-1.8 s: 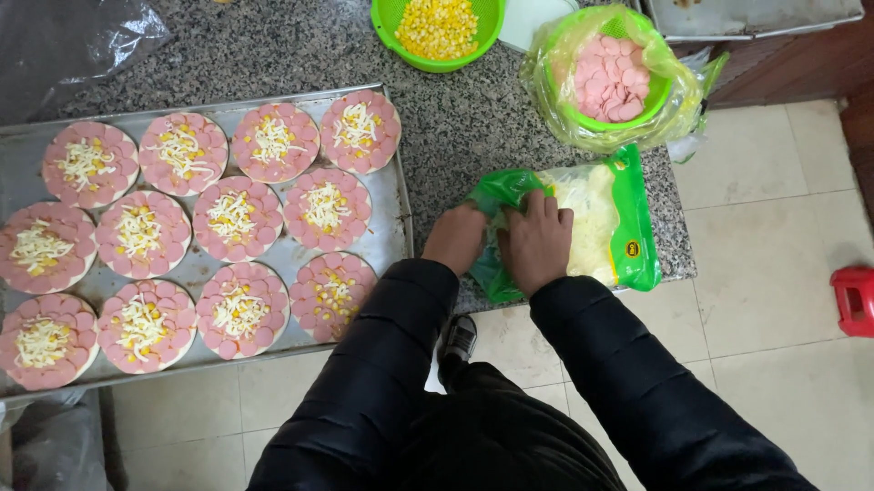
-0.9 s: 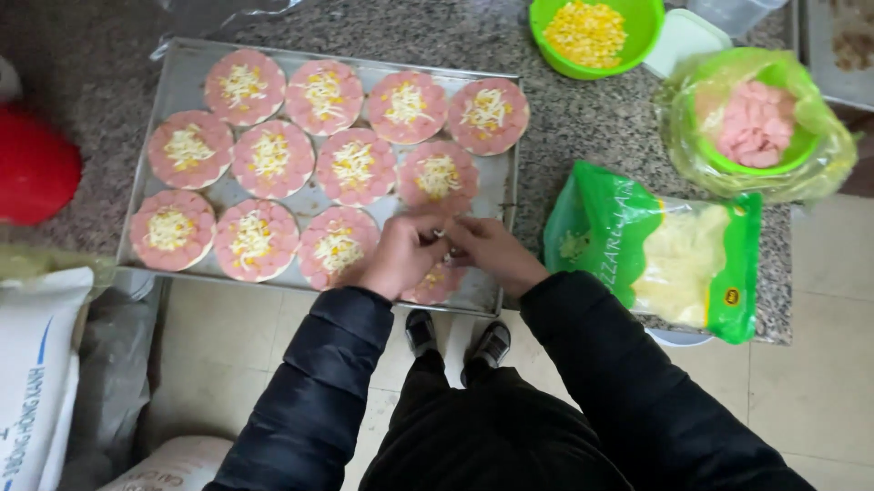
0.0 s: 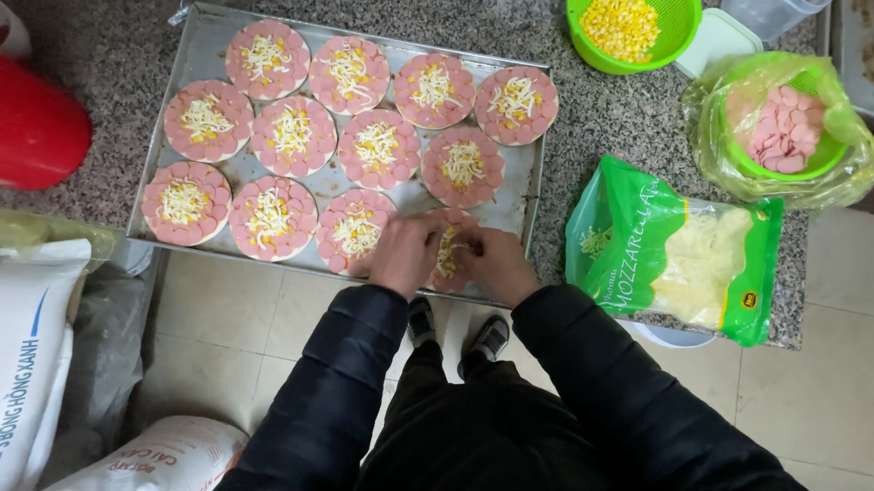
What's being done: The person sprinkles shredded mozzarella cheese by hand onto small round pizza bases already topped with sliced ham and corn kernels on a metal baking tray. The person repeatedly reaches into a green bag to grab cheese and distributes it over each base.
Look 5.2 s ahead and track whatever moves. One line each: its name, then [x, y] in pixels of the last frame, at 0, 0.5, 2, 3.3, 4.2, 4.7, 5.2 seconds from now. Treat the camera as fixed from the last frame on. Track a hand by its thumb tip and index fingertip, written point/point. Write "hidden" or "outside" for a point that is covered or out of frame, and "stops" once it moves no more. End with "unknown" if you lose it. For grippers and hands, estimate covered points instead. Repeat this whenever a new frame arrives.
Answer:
left hand: [439, 234]/[448, 231] [448, 244]/[455, 236] [427, 247]/[434, 239] [434, 262]/[438, 235] [559, 254]/[596, 220] [605, 254]/[634, 229] [588, 255]/[608, 226]
right hand: [460, 251]/[454, 238] [468, 240]/[468, 234] [472, 242]/[463, 231] [495, 214]/[476, 216] [685, 231]/[643, 232] [648, 234]/[618, 231] [611, 248]/[604, 221]

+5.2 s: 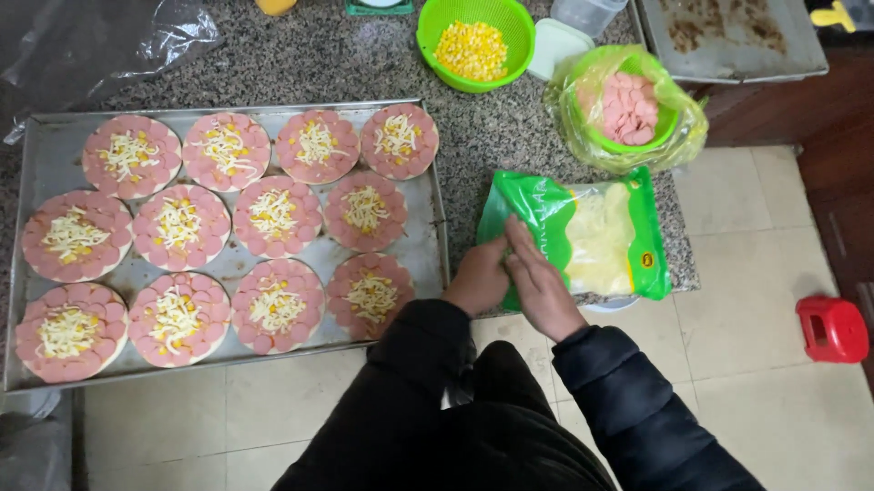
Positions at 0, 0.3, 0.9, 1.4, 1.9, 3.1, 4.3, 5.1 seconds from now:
green mozzarella cheese bag: [579, 235] [579, 235] [564, 251] [658, 206] [661, 194] [670, 207] [665, 210] [675, 212]
left hand: [503, 261]/[513, 228] [525, 258]/[532, 218] [522, 297]/[517, 297] [666, 238]/[661, 240] [626, 202]/[621, 204] [710, 172]/[708, 149] [736, 160]/[728, 170] [720, 164]/[710, 170]
right hand: [518, 250]/[506, 226] [541, 212]/[516, 208] [502, 171]/[494, 167] [718, 106]/[712, 103] [732, 142]/[724, 134] [732, 160]/[733, 151] [750, 164]/[748, 162] [752, 166]/[745, 159]

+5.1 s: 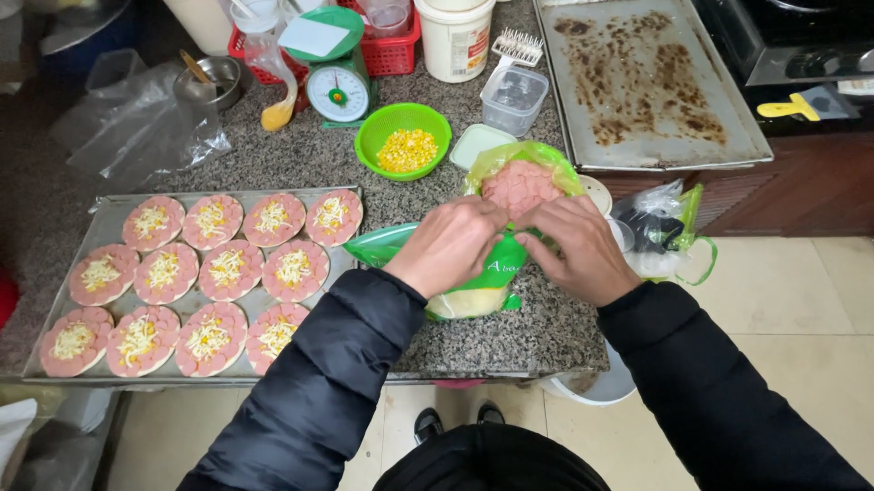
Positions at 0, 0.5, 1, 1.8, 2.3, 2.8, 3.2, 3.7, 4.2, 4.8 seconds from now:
green mozzarella cheese bag: [462, 276] [460, 279] [458, 279] [449, 283] [438, 282] [438, 276] [444, 270] [220, 242] outside outside
left hand: [498, 236]/[491, 241] [493, 236]/[485, 244] [480, 232]/[476, 243] [436, 245]/[426, 250] [376, 250]/[364, 257] [345, 257]/[338, 262] [379, 249]/[374, 257] [120, 220]/[120, 225] outside outside
right hand: [515, 238]/[512, 231] [508, 239]/[507, 233] [500, 236]/[501, 237] [487, 238]/[498, 241] [487, 240]/[494, 242] [552, 230]/[556, 234] [572, 216]/[574, 216] [478, 224]/[477, 232] [415, 236]/[419, 268] [412, 237]/[410, 250]

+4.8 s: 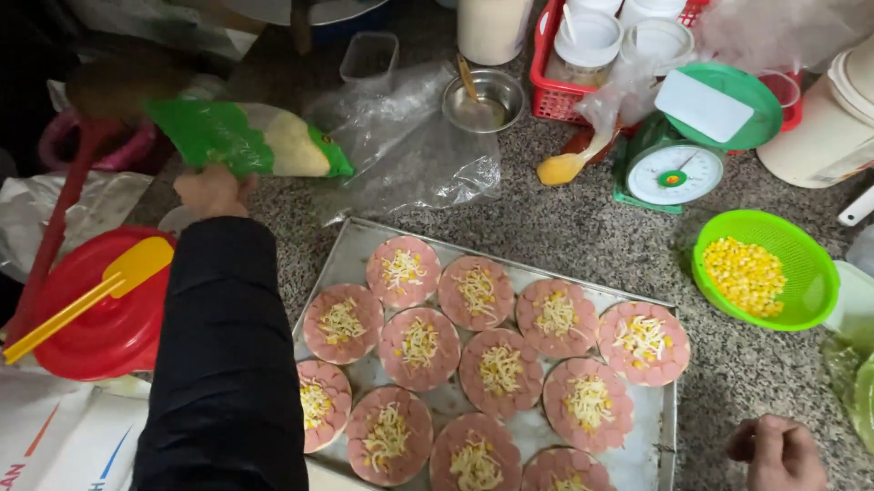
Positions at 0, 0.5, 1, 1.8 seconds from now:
green mozzarella cheese bag: [253, 138] [237, 149] [242, 156] [232, 152]
left hand: [212, 164]/[213, 164] [191, 172]/[173, 187] [249, 219]/[238, 204] [272, 201]/[270, 195]
right hand: [769, 416]/[753, 427] [731, 416]/[725, 414] [726, 412]/[721, 413] unknown

